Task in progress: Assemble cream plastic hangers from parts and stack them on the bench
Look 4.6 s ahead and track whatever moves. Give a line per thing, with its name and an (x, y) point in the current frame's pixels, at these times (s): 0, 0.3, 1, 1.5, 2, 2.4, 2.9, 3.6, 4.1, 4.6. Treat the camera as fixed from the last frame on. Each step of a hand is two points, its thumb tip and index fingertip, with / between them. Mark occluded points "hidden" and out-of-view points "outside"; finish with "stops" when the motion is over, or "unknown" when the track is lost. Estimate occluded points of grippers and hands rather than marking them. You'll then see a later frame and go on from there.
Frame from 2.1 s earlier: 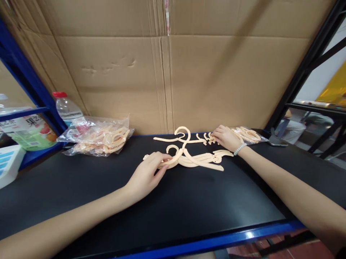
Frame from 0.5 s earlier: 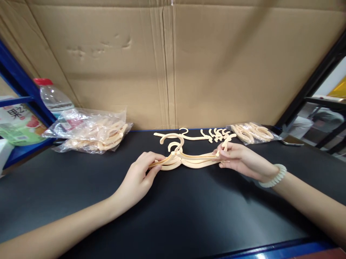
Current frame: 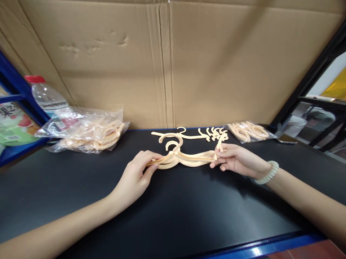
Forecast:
cream plastic hanger: (176, 155) (175, 156) (175, 155) (175, 156) (176, 153) (172, 144) (173, 147) (178, 161) stops
cream hanger end clip: (219, 146) (218, 146) (219, 144) (218, 145) (222, 142) (222, 140) (230, 141) (227, 155) (227, 154) (227, 160)
left hand: (157, 163)/(163, 161) (157, 164)/(163, 162) (157, 164)/(162, 163) (157, 164)/(164, 163) (158, 164)/(165, 162) (158, 161)/(163, 156) (152, 162)/(157, 161) (152, 170)/(157, 174) (156, 169)/(160, 171) (154, 169)/(157, 170)
right hand: (214, 154)/(219, 155) (213, 155)/(219, 156) (215, 150)/(215, 155) (214, 154)/(217, 156) (212, 152)/(218, 153) (214, 147)/(215, 147) (227, 142)/(225, 144) (225, 159)/(228, 158) (226, 154)/(228, 155) (223, 165)/(224, 160)

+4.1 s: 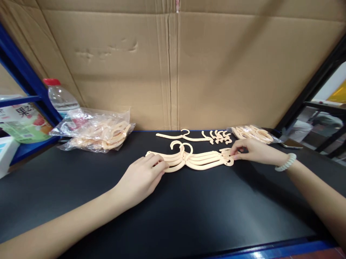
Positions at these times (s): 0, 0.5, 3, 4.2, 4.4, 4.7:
left hand: (162, 169)/(166, 171) (160, 169)/(163, 170) (170, 182)/(180, 165) (171, 169)/(166, 147) (170, 164)/(166, 147) (163, 164)/(165, 152)
right hand: (230, 157)/(232, 158) (228, 167)/(228, 163) (230, 242)/(207, 243) (200, 162)/(194, 151) stops

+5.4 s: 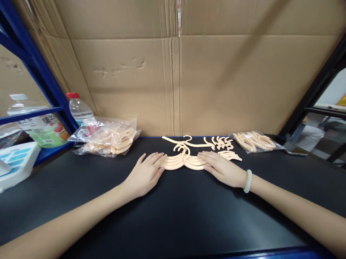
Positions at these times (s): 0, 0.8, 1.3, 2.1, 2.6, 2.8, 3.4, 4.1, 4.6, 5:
cream plastic hanger: (185, 142) (185, 142) (185, 142) (186, 142) (182, 133) (180, 136) (185, 157) (186, 153) (186, 158) (186, 159)
cream hanger end clip: hidden hidden hidden hidden (221, 141) (229, 134) (230, 151) (228, 145) (227, 150) (225, 154)
left hand: (163, 167)/(168, 158) (162, 168)/(168, 158) (157, 151)/(164, 147) (174, 142)/(175, 140) (165, 135)/(168, 137) (165, 145)/(166, 145) (168, 166)/(171, 163) stops
right hand: (205, 167)/(196, 157) (208, 161)/(200, 155) (224, 141)/(220, 140) (221, 144)/(220, 146) (223, 141)/(221, 143) (229, 133)/(225, 134) (230, 147)/(224, 148) (224, 154)/(226, 153) (223, 157)/(226, 162) (221, 159)/(223, 164)

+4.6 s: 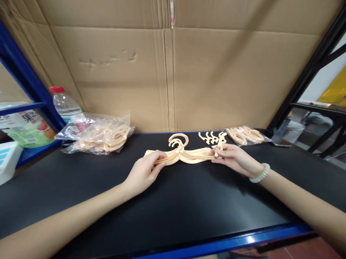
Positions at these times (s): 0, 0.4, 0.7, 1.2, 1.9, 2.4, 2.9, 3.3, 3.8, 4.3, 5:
cream plastic hanger: (181, 153) (181, 154) (181, 155) (179, 143) (179, 161) (179, 162) (179, 163) (180, 157) stops
cream hanger end clip: (220, 145) (218, 148) (219, 147) (224, 142) (225, 155) (224, 156) (229, 157) (228, 154) (227, 163) (227, 163) hidden
pile of cream hanger clips: (211, 138) (211, 138) (211, 138) (211, 138) (211, 138) (211, 138) (211, 138) (211, 138) (207, 138) (202, 134) (206, 134)
left hand: (164, 162)/(166, 160) (164, 162)/(166, 160) (164, 162)/(166, 161) (164, 161)/(168, 156) (159, 165)/(160, 167) (158, 169)/(160, 168) (179, 182)/(176, 159) (178, 172)/(175, 152) (178, 171)/(174, 151) unknown
right hand: (216, 150)/(218, 155) (214, 153)/(216, 157) (214, 154)/(218, 157) (216, 148)/(215, 147) (225, 155)/(227, 155) (223, 156)/(226, 155) (200, 172)/(195, 151) (199, 164)/(196, 148) (203, 135)/(208, 136) (201, 135)/(202, 134) (200, 154)/(199, 142)

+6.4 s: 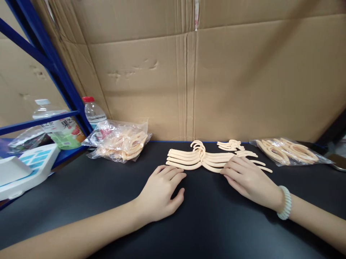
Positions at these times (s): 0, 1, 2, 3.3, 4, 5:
cream hanger end clip: (262, 169) (258, 163) (257, 162) (253, 168) (253, 168) (262, 172)
cream hanger end clip: hidden hidden hidden (235, 143) (230, 137) (153, 166)
left hand: (182, 189)/(188, 178) (177, 170)/(180, 155) (174, 169)/(177, 153) (192, 221)/(207, 218) outside/(195, 257) (168, 171)/(163, 177)
right hand: (227, 175)/(223, 176) (224, 176)/(220, 155) (224, 177)/(219, 158) (235, 145)/(240, 145) (232, 144)/(233, 151) (217, 170)/(219, 173)

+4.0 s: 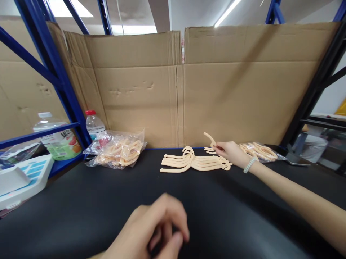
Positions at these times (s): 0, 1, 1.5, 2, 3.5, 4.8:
cream plastic hanger: (191, 166) (190, 164) (208, 164) (207, 170) (203, 169) (197, 171)
cream hanger end clip: (228, 165) (236, 167) (247, 172) (246, 173) (251, 186) (248, 179)
cream hanger end clip: (212, 142) (152, 167) (156, 167) (160, 171) (151, 175) (151, 182)
left hand: (182, 219)/(184, 215) (165, 170)/(160, 175) (168, 174)/(164, 176) (169, 179)/(167, 181) (165, 181)/(159, 181) (179, 222)/(188, 192)
right hand: (214, 148)/(216, 154) (204, 169)/(205, 172) (217, 173)/(213, 169) (219, 178)/(212, 175) (215, 182)/(210, 177) (211, 177)/(206, 179)

